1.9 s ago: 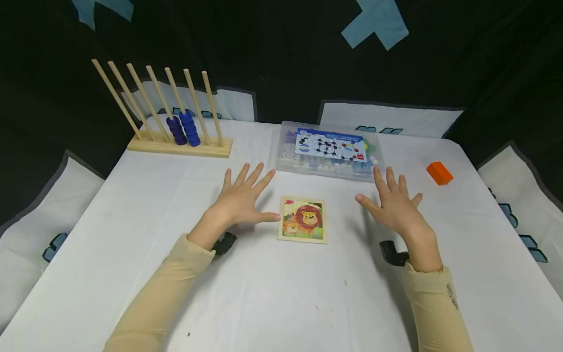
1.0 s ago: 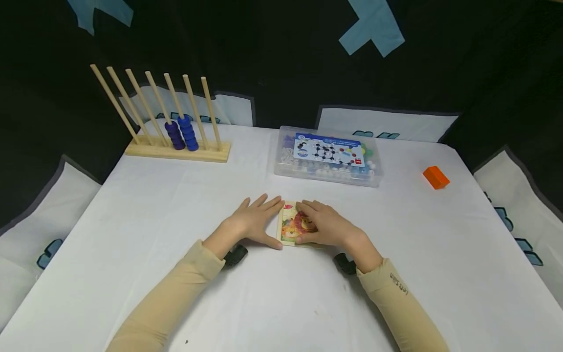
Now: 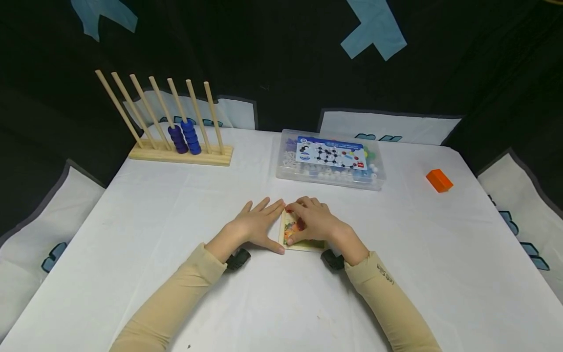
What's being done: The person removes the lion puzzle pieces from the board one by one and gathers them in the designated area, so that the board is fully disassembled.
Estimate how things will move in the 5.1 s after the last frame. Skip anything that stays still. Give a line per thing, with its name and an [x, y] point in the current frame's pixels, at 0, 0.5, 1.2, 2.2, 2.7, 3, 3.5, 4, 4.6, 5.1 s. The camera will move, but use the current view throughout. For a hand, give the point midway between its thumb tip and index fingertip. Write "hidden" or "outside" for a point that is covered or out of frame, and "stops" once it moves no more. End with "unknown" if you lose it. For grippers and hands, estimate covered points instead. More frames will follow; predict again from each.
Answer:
right hand: [280, 224] [279, 221] [283, 221] [283, 220] [283, 220] [284, 220] [281, 214] stops

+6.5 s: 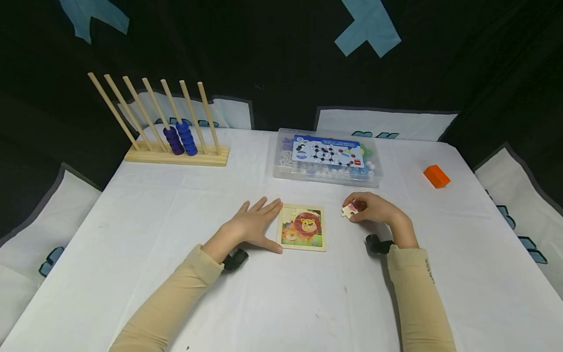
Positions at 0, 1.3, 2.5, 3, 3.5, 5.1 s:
puzzle piece with red lion mane top: [302, 214] [302, 214] [302, 214] [302, 215] [302, 214] [368, 210]
right hand: [339, 212] [290, 221] [293, 221] [292, 221] [293, 221] [358, 214]

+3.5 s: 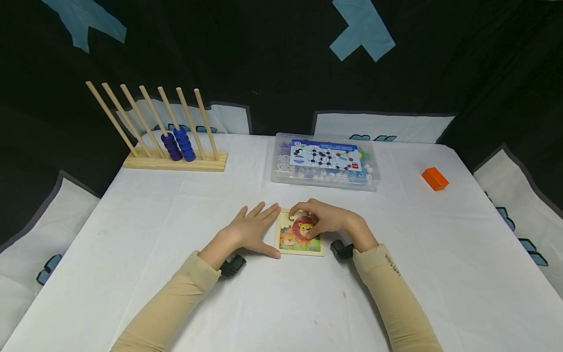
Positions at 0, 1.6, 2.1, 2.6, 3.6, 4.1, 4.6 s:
puzzle piece with red lion mane top: [300, 218] [366, 213] [364, 217] hidden hidden hidden hidden
right hand: [290, 225] [356, 217] [352, 216] [300, 217] [304, 224] stops

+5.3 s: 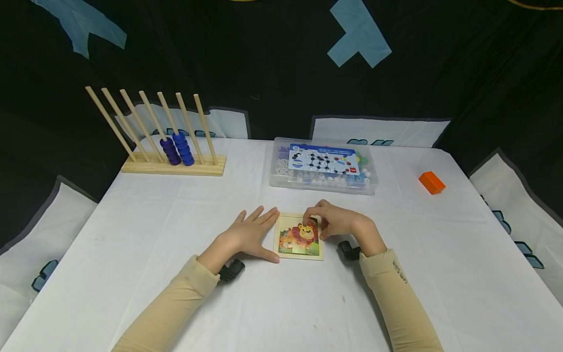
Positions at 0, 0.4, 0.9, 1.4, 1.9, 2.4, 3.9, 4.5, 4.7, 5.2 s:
corner puzzle piece with mane and green leaves: [312, 224] [313, 223] [313, 223] [312, 223] [315, 225] [314, 225] [331, 213] [379, 219] stops
right hand: [304, 231] [304, 231] [304, 231] [303, 224] [307, 225] [303, 224] [325, 217] [369, 223] stops

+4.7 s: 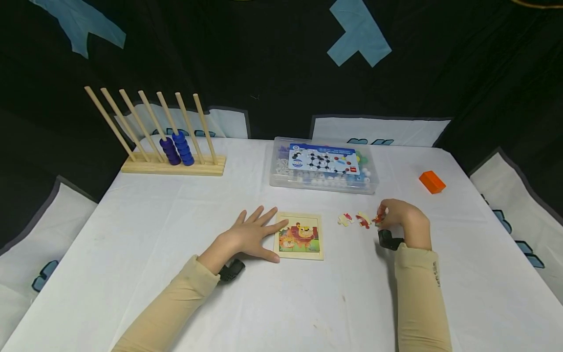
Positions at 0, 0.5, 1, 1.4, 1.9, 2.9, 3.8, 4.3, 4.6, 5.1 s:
right hand: [372, 224] [373, 225] [327, 214] [292, 234] [292, 236] [284, 235] stops

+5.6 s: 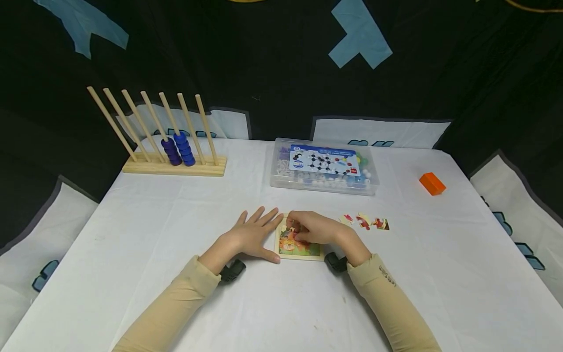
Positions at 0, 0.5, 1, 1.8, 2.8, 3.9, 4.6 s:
edge puzzle piece with orange cub and mane: [289, 233] [291, 234] [309, 223] [343, 246] stops
right hand: [284, 233] [286, 234] [303, 222] [338, 246] [304, 234] [294, 236] [295, 232]

